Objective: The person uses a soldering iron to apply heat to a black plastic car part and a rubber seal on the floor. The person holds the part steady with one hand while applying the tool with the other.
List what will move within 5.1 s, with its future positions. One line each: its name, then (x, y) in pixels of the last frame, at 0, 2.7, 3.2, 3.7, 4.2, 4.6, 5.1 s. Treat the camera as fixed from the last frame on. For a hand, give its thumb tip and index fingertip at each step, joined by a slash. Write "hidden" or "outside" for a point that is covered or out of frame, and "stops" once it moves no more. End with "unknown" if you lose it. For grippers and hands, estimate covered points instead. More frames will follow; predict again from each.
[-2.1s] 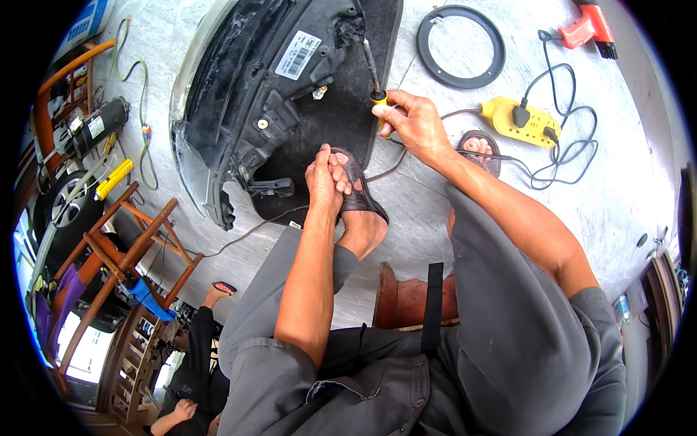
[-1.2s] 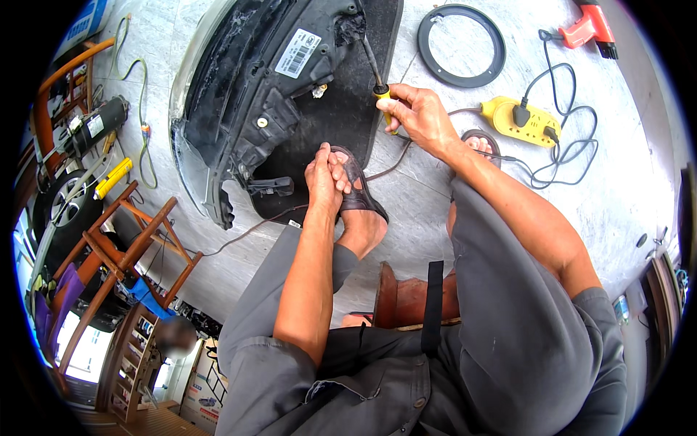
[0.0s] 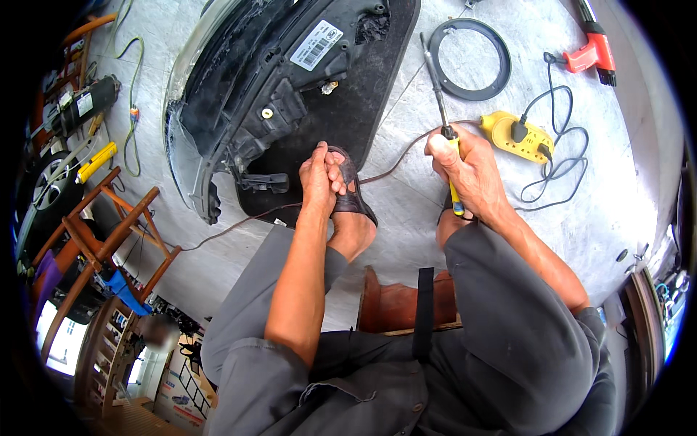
yellow-handled soldering iron: (449, 134) (419, 118) (423, 116) (429, 111) (430, 110) (432, 109) (435, 108)
right hand: (433, 138)/(435, 158) (408, 126)/(423, 138) (411, 124)/(430, 134) (418, 121)/(434, 131) (420, 120)/(438, 132) (423, 118)/(443, 131) (425, 116)/(447, 130)

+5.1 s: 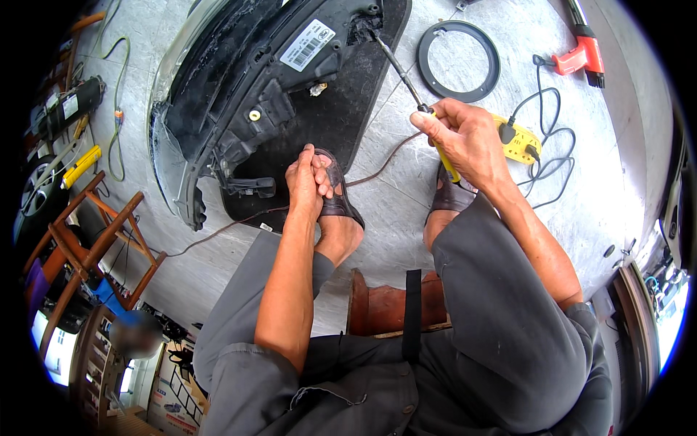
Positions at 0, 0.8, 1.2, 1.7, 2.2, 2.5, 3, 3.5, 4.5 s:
yellow-handled soldering iron: (425, 110) (433, 110) (442, 103) (449, 101) (452, 98) (454, 94) stops
left hand: (309, 143)/(315, 165) (364, 61)/(374, 50) (363, 48)/(373, 46) stops
right hand: (415, 118)/(436, 132) (425, 120)/(446, 128) (433, 113)/(454, 116) (439, 111)/(458, 113) (442, 109)/(461, 109) (446, 103)/(464, 107) stops

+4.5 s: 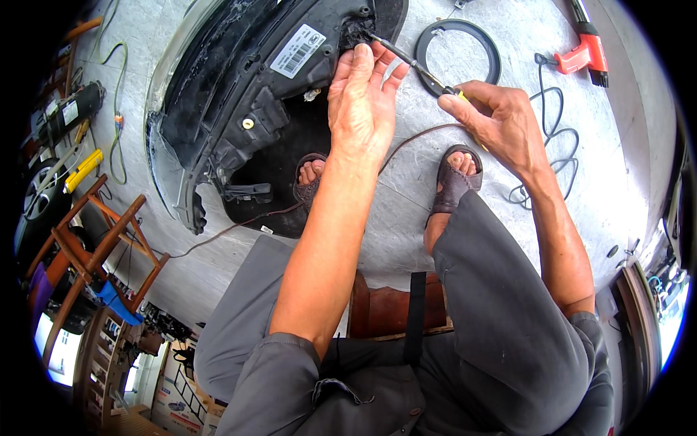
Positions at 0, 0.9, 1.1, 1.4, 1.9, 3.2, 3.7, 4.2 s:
yellow-handled soldering iron: (452, 93) (455, 98) (447, 97) (447, 96) (455, 93) (444, 96) (437, 102) (427, 117)
left hand: (360, 51)/(368, 48) (351, 54)/(369, 46) (354, 81)/(367, 70) (321, 137)/(332, 134) (294, 154)/(312, 164) stops
right hand: (445, 103)/(465, 109) (446, 107)/(465, 117) (438, 106)/(460, 114) (440, 104)/(463, 113) (446, 101)/(470, 116) (438, 104)/(457, 126) (431, 109)/(450, 135) (421, 124)/(447, 144)

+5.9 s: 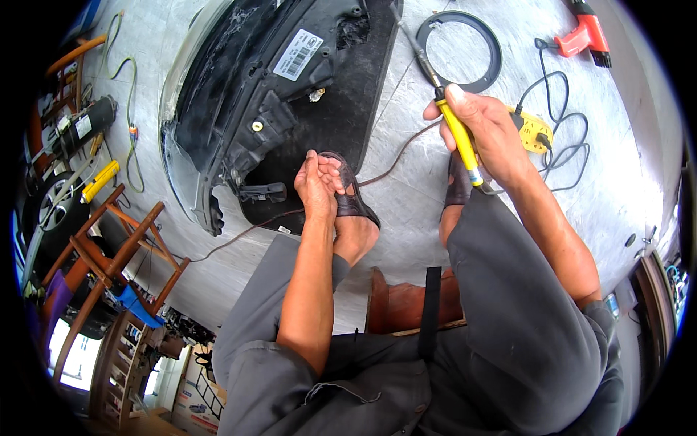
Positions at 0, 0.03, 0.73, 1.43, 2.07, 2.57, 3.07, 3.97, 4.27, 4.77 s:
yellow-handled soldering iron: (441, 95) (440, 98) (420, 113) (413, 113) (408, 110) (405, 103) (406, 108) (408, 105) (427, 98) (470, 80)
right hand: (450, 89)/(432, 121) (454, 86)/(429, 124) (440, 101)/(408, 144) (435, 98)/(401, 143) (429, 98)/(392, 139) (429, 91)/(393, 131) (429, 95)/(395, 136) (432, 93)/(397, 134) (446, 88)/(417, 128) (465, 94)/(479, 81)

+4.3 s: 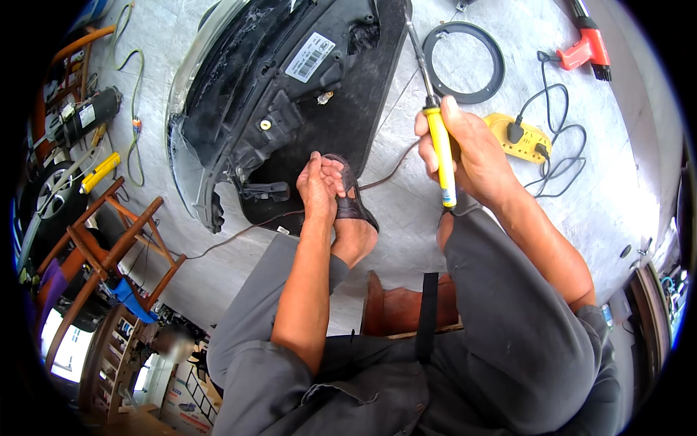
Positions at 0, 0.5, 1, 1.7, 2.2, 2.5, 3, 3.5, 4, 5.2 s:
yellow-handled soldering iron: (431, 106) (472, 91) (475, 76) (471, 79) (497, 97) (495, 128) (498, 133) stops
left hand: (314, 152)/(328, 164) (314, 153)/(328, 165) (314, 153)/(328, 165) (314, 152)/(330, 165) (327, 138)/(343, 143) (363, 76)/(375, 67) (365, 43)/(375, 43) (363, 42)/(376, 38) (368, 37)/(379, 35) (366, 26)/(380, 34)
right hand: (450, 97)/(420, 135) (467, 104)/(481, 91) (470, 91)/(485, 83) (468, 90)/(482, 85) (494, 103)/(499, 114) (496, 130)/(492, 145) (500, 136)/(497, 151) stops

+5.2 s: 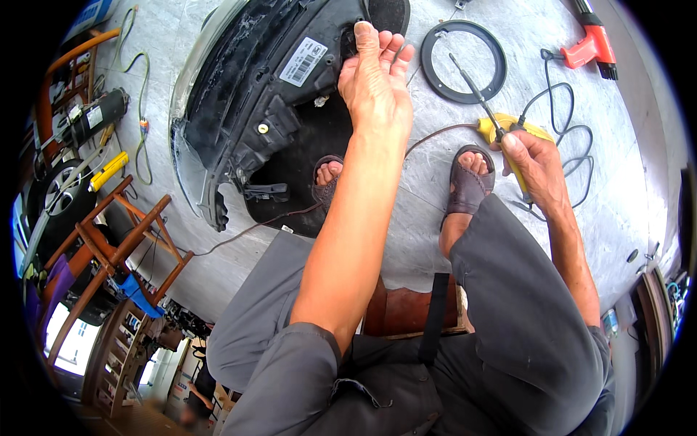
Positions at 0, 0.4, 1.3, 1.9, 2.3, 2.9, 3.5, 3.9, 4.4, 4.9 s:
yellow-handled soldering iron: (501, 134) (501, 136) (483, 126) (441, 107) (441, 115) (469, 118) (443, 120) (429, 110) (415, 97) (391, 90)
left hand: (358, 28)/(375, 35) (360, 28)/(373, 36) (347, 162)/(328, 147) (354, 168)/(313, 156) stops
right hand: (504, 137)/(497, 152) (504, 140)/(495, 155) (487, 126)/(483, 142) (438, 115)/(454, 128) (437, 124)/(456, 137) (467, 123)/(461, 150) (466, 106)/(448, 162) (450, 96)/(436, 147) (442, 85)/(420, 134) (423, 73)/(399, 117)

